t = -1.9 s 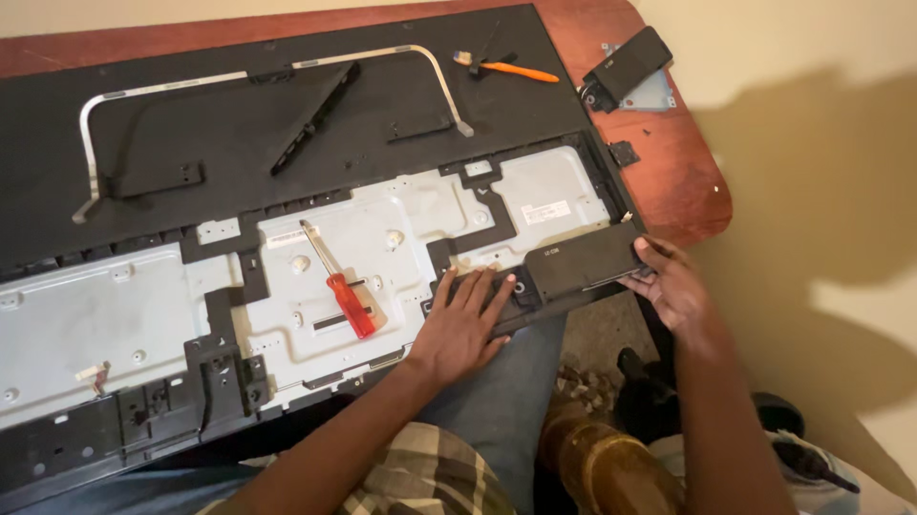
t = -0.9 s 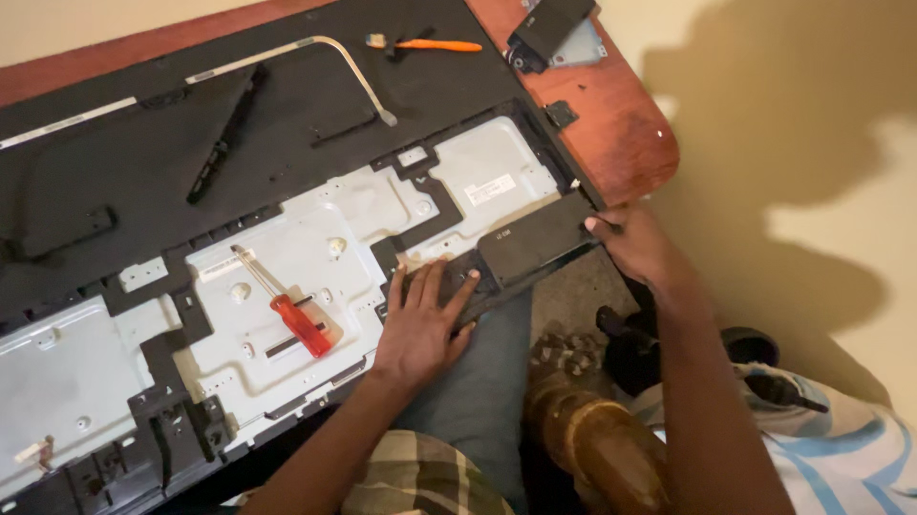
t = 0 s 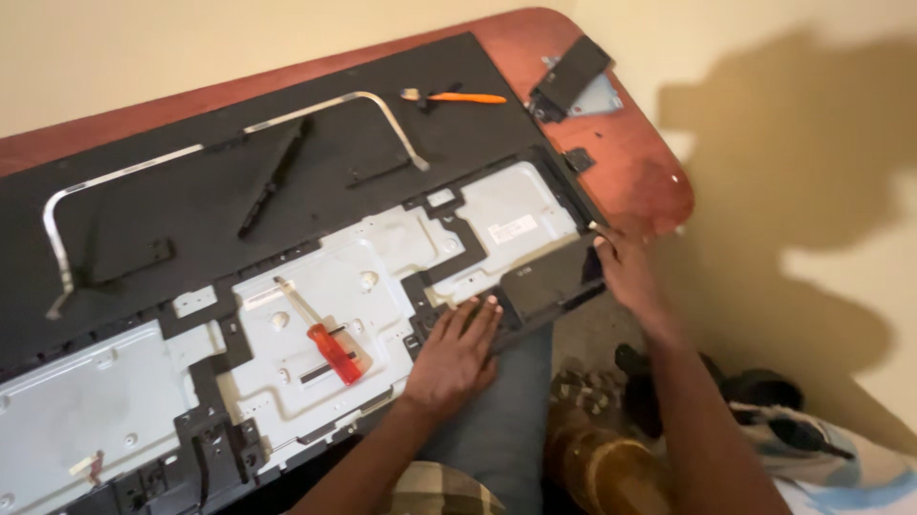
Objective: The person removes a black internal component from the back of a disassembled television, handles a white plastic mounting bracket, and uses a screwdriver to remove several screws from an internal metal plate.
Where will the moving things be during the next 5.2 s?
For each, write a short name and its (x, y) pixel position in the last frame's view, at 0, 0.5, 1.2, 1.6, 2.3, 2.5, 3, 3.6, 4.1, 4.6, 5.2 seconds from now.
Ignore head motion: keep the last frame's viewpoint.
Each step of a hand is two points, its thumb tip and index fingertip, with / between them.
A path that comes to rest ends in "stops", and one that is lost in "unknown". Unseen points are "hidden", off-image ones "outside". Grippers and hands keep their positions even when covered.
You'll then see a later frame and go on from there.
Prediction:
black rectangular speaker module: (545, 280) (543, 285) (553, 286) (552, 270) (448, 294) (431, 284) (536, 271) (558, 279) (554, 280) (542, 289) (284, 369)
left hand: (496, 361)/(493, 307) (502, 360)/(495, 306) (428, 309)/(414, 281) (441, 314)/(429, 288) (481, 319)/(452, 269) (452, 295)/(452, 274) (459, 293)/(468, 275) (486, 295)/(498, 291) (436, 302)/(441, 293) (459, 349)/(447, 328) (256, 460)/(275, 464)
right hand: (600, 240)/(596, 227) (606, 226)/(599, 218) (561, 245)/(623, 229) (572, 219)/(618, 211) (451, 238)/(484, 247) (492, 268)/(523, 252) (602, 233)/(587, 239) (615, 236)/(605, 243) (606, 241)/(599, 251) (591, 243)/(590, 254) (315, 380)/(308, 286)

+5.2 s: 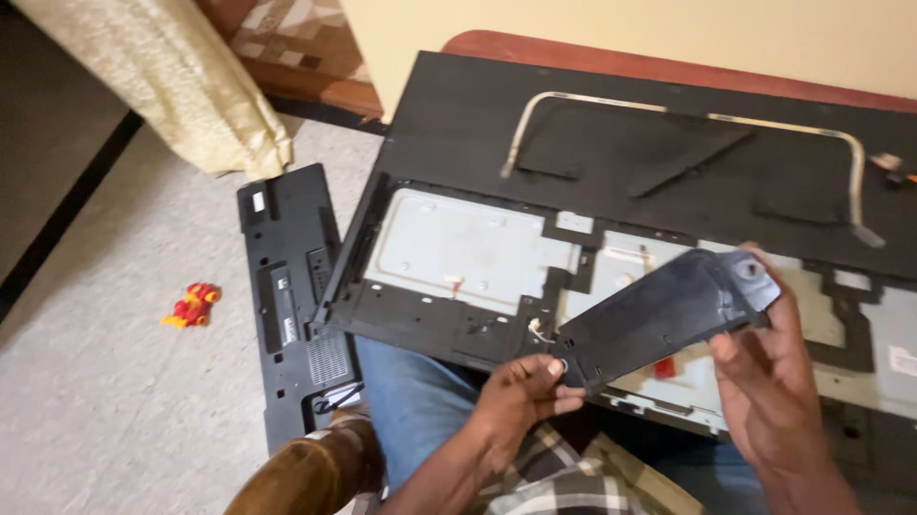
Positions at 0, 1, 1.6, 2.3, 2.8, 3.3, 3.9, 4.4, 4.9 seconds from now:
black rectangular speaker module: (652, 318) (358, 307) (352, 305) (394, 309) (393, 301) (403, 301) (404, 301) (394, 305) (404, 303)
left hand: (558, 362)/(567, 376) (298, 306)/(292, 300) (331, 293)/(328, 300) (334, 292)/(335, 303) (329, 291)/(327, 298) (336, 291)/(335, 299) (335, 286)/(333, 294) (330, 300)/(324, 305) (352, 306)/(323, 301)
right hand: (720, 349)/(740, 270) (398, 344)/(377, 284) (381, 345)/(365, 284) (466, 341)/(479, 329) (475, 315)/(473, 306) (465, 322)/(473, 300) (472, 325)/(476, 304) (447, 323)/(467, 298) (437, 335)/(458, 291)

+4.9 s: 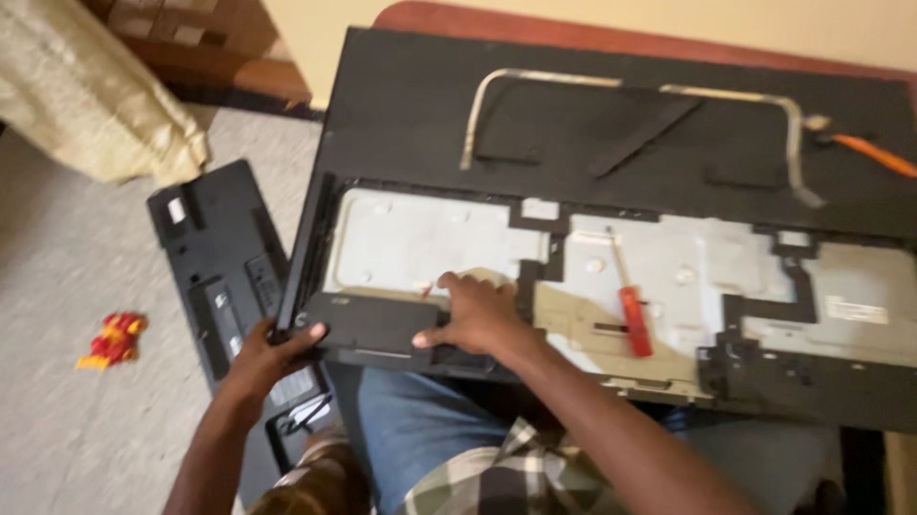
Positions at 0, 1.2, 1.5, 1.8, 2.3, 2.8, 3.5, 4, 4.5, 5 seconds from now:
black rectangular speaker module: (380, 325) hidden hidden hidden hidden (448, 344) stops
right hand: (418, 349)/(432, 296) outside outside outside outside outside outside outside outside outside

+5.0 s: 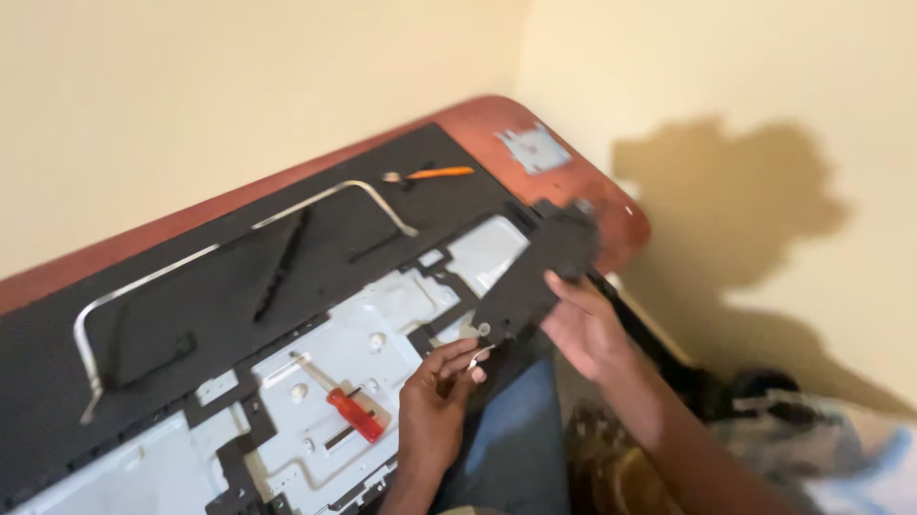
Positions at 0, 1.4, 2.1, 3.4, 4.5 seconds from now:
black rectangular speaker module: (533, 279) (563, 291) (542, 303) stops
left hand: (480, 373)/(470, 342) (507, 347)/(525, 344) (492, 341)/(483, 326) (503, 338)/(496, 325) (445, 343)/(440, 331)
right hand: (555, 278)/(541, 260) (609, 251)/(568, 248) (589, 257)/(576, 256) (592, 265)/(590, 254) (579, 275)/(593, 264)

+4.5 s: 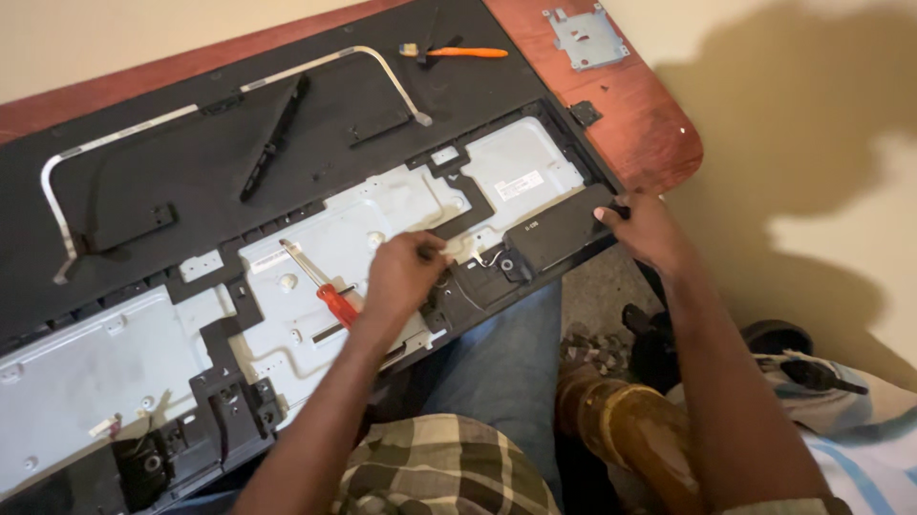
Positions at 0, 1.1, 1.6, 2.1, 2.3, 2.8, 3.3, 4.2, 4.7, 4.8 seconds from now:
black rectangular speaker module: (556, 233) (553, 230) (583, 235) stops
left hand: (444, 256)/(440, 244) (480, 244)/(484, 238) (475, 248)/(481, 238) (484, 255)/(484, 245) (481, 256)/(482, 246) (474, 257)/(486, 244) (199, 319)/(195, 295) outside/(31, 469) outside/(111, 440) (192, 506)/(114, 440)
right hand: (601, 212)/(618, 204) (594, 195)/(622, 180) (493, 270)/(493, 250) (493, 267)/(494, 258) (492, 269)/(493, 259) (493, 266)/(490, 258) (567, 205)/(574, 198) (151, 418)/(148, 417) (158, 422)/(164, 420) (157, 420)/(163, 419)

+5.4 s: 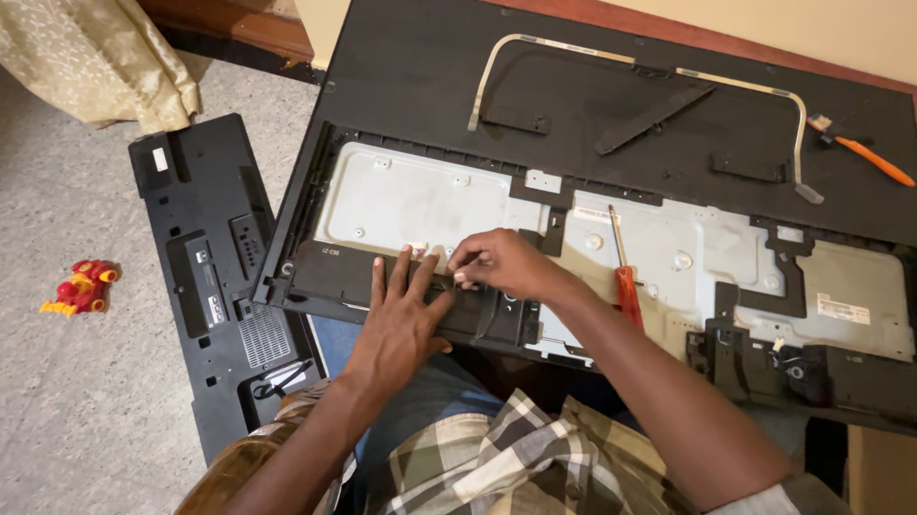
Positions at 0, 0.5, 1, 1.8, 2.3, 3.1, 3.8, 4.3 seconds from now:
left hand: (445, 350)/(454, 289) (450, 351)/(450, 274) (447, 351)/(455, 284) (462, 334)/(450, 280) (445, 314)/(453, 291) (448, 328)/(457, 290) (481, 337)/(466, 261) (502, 297)/(483, 232)
right hand: (458, 276)/(451, 271) (461, 271)/(455, 268) (465, 274)/(456, 275) (470, 281)/(461, 273) (469, 293)/(462, 290) (470, 280)/(464, 276) (523, 310)/(518, 278) (795, 254)/(803, 236)

